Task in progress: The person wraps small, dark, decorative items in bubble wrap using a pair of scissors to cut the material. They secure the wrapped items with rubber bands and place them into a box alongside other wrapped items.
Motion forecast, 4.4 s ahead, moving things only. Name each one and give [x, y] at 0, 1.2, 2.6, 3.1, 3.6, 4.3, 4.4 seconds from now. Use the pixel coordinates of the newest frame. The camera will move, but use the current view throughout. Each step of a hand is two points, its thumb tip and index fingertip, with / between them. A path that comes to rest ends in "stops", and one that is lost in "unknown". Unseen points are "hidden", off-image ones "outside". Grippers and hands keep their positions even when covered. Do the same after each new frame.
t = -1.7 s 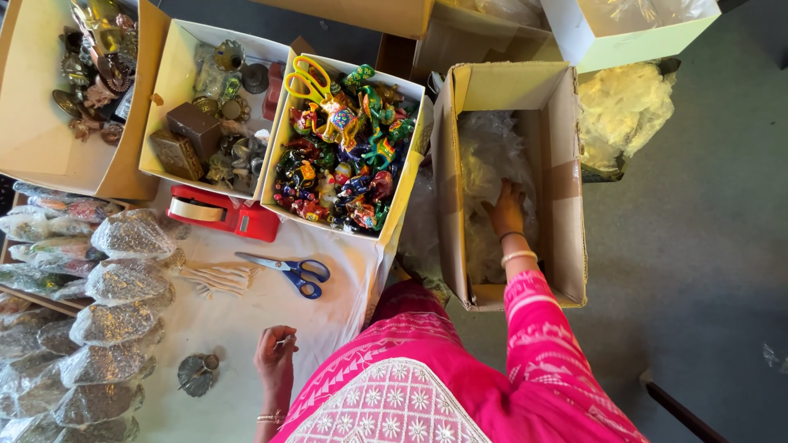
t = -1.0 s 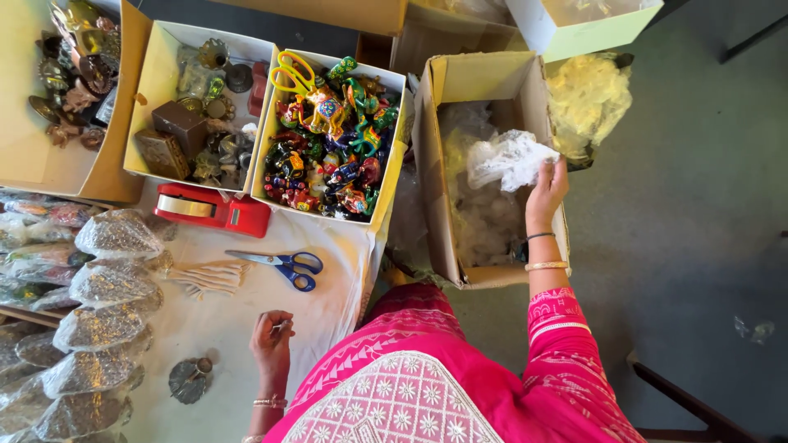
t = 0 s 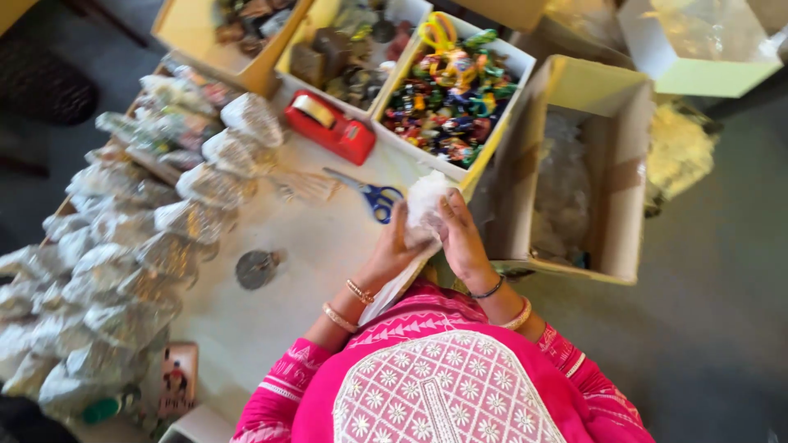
clear bubble wrap sheet: [427, 203] [339, 279] [325, 281] [331, 284] [326, 283] [308, 276] [295, 268]
left hand: [432, 241]/[411, 200] [310, 313]/[291, 301] [268, 297]/[237, 286] [281, 285]/[273, 290] [249, 300]/[234, 297] [207, 317]/[200, 305] [188, 321]/[180, 317]
right hand: [444, 200]/[432, 188] [344, 248]/[335, 228] [317, 241]/[313, 240] [326, 246]/[330, 244] [338, 212]/[334, 216] [329, 195]/[330, 200] [332, 192]/[319, 190]

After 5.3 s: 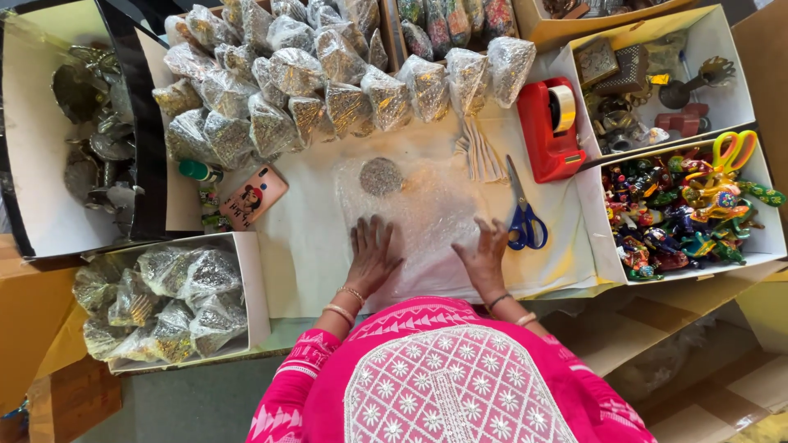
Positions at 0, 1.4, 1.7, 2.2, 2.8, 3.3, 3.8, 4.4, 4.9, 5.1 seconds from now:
clear bubble wrap sheet: [412, 224] [393, 219] stops
small dark round metal ornament: [380, 177] [383, 173] [410, 165] [483, 143] [489, 138] stops
leaf-shaped metal ornament with stand: hidden hidden hidden hidden hidden [156, 146] [90, 144] [350, 196] [403, 190] [396, 187]
left hand: [402, 261]/[391, 223] [365, 267]/[350, 229] [363, 268]/[350, 227] [327, 230]/[323, 219] [144, 139]/[106, 118] [131, 140]/[120, 129] [49, 151]/[32, 148] [333, 210]/[324, 204] [401, 206]/[388, 191] [388, 226]/[371, 202]
right hand: [454, 245]/[478, 218] [396, 183]/[399, 165] [414, 178]/[421, 171] [479, 155]/[489, 152] [418, 204]/[415, 186] [422, 202]/[419, 185] [417, 201]/[415, 184] [516, 208]/[534, 184] [547, 209]/[550, 206] [559, 203]/[560, 197]

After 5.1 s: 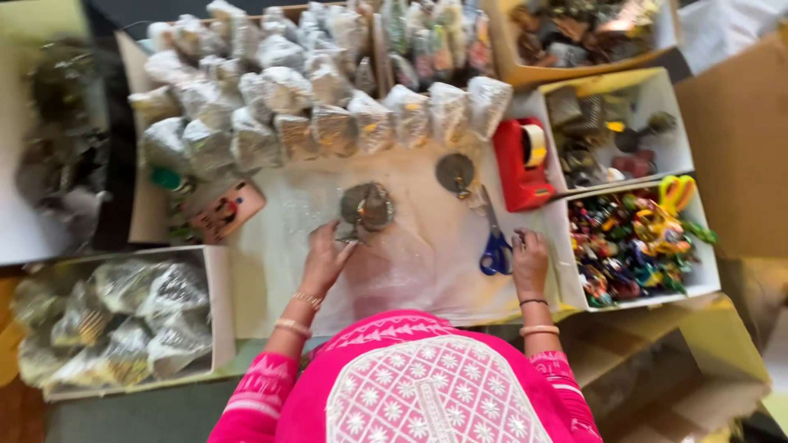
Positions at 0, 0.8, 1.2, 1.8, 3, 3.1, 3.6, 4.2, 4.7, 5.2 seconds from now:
striped cream cloth: [475, 203] [485, 185] [426, 192] [372, 215] [354, 211] [347, 217] [353, 239] [344, 234] [361, 244] [368, 235]
left hand: [357, 246]/[342, 221] [350, 277]/[339, 237] [362, 249]/[350, 235] [356, 251]/[350, 247] [361, 250]/[345, 229] [360, 249]/[341, 226] [359, 247]/[340, 223] [356, 244]/[332, 212] [374, 253]/[349, 217] [371, 249]/[354, 224]
right hand: [516, 238]/[517, 233] [484, 186]/[487, 180] [439, 189]/[444, 189] [379, 230]/[367, 220] [371, 222]/[361, 206] [361, 227]/[344, 206] [364, 245]/[353, 232] [348, 244]/[354, 245] [369, 252]/[366, 243] [371, 247]/[364, 247]

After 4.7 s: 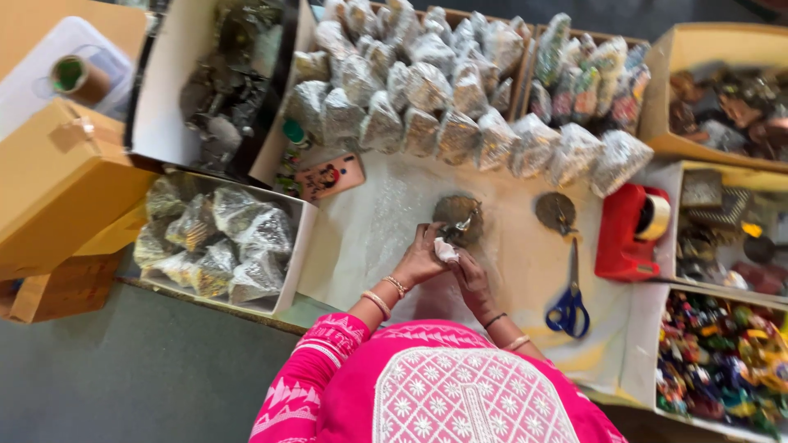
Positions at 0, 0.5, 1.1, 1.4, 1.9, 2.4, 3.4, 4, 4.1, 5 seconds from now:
leaf-shaped metal ornament with stand: [457, 221] [451, 227] [449, 226] [449, 225] [460, 226] [449, 229] [474, 228] [443, 238] [445, 241] [436, 239]
striped cream cloth: [446, 251] [449, 244] [467, 232] [475, 245] [489, 267] [506, 233] [484, 254] [575, 276] [579, 277] [557, 276]
left hand: [454, 263]/[442, 222] [451, 258]/[440, 228] [445, 259]/[437, 225] [446, 260]/[439, 230] [463, 246]/[450, 228] [440, 229]/[449, 229] [469, 243]/[470, 226] [440, 242]/[443, 228] [442, 245]/[446, 232] [399, 266]/[395, 228]
right hand: [451, 261]/[450, 251] [449, 256]/[441, 253] [454, 255]/[450, 239] [451, 241]/[446, 213] [488, 282]/[481, 266] [503, 247]/[504, 230] [475, 262]/[474, 252] [572, 284]/[571, 271] [573, 283]/[579, 264] [455, 263]/[459, 234]

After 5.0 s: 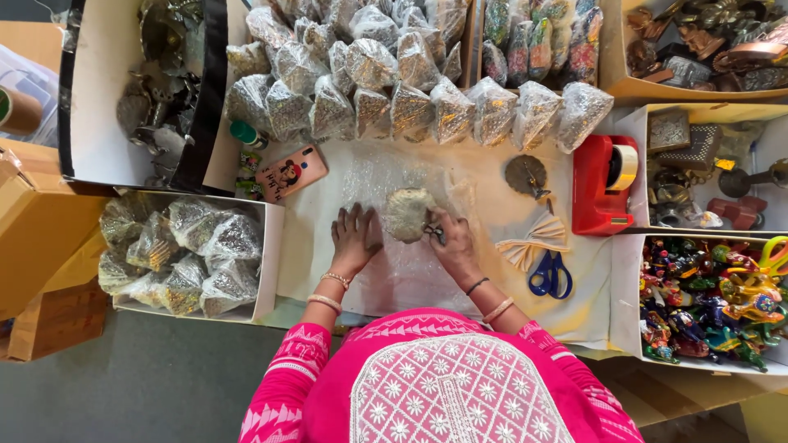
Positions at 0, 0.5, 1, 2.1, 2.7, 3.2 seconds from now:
left hand: [380, 247]/[370, 209] [365, 202]/[346, 175] [373, 168]/[368, 161] [407, 240]/[415, 231] [411, 239]/[419, 226] [415, 245]/[421, 227]
right hand: [432, 237]/[432, 207] [430, 230]/[433, 204] [430, 223]/[430, 200] [456, 193]/[468, 167] [436, 196]/[438, 194] [431, 202]/[429, 196]

